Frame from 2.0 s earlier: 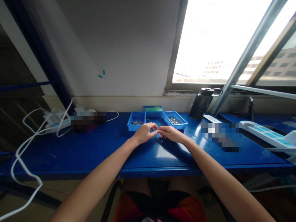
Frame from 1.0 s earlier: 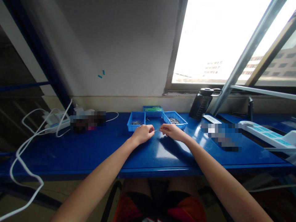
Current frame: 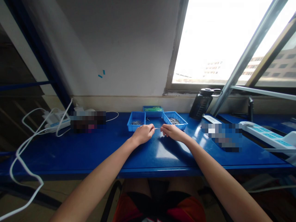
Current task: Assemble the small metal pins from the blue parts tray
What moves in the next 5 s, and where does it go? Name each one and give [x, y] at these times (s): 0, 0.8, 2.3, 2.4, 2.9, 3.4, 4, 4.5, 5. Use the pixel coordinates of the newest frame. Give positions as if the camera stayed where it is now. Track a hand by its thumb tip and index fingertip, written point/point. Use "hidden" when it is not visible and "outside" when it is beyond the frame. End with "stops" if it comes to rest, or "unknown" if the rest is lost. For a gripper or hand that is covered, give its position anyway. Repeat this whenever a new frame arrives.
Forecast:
right hand: [162, 128]/[162, 133] [159, 132]/[159, 135] [160, 134]/[159, 135] [160, 134]/[159, 135] [160, 130]/[159, 130] [158, 132]/[158, 134] [159, 132]/[157, 132] [161, 133]/[160, 134] [161, 130]/[161, 133]

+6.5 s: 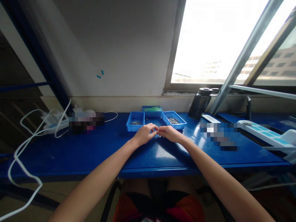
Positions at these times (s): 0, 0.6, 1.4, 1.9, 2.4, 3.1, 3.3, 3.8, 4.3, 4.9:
left hand: [157, 132]/[159, 131] [156, 133]/[154, 133] [154, 132]/[153, 132] [153, 133]/[153, 133] [155, 131]/[153, 133] [155, 128]/[154, 131] [157, 130]/[156, 130] [156, 130]/[158, 130] [156, 133]/[156, 131] [155, 132]/[154, 132]

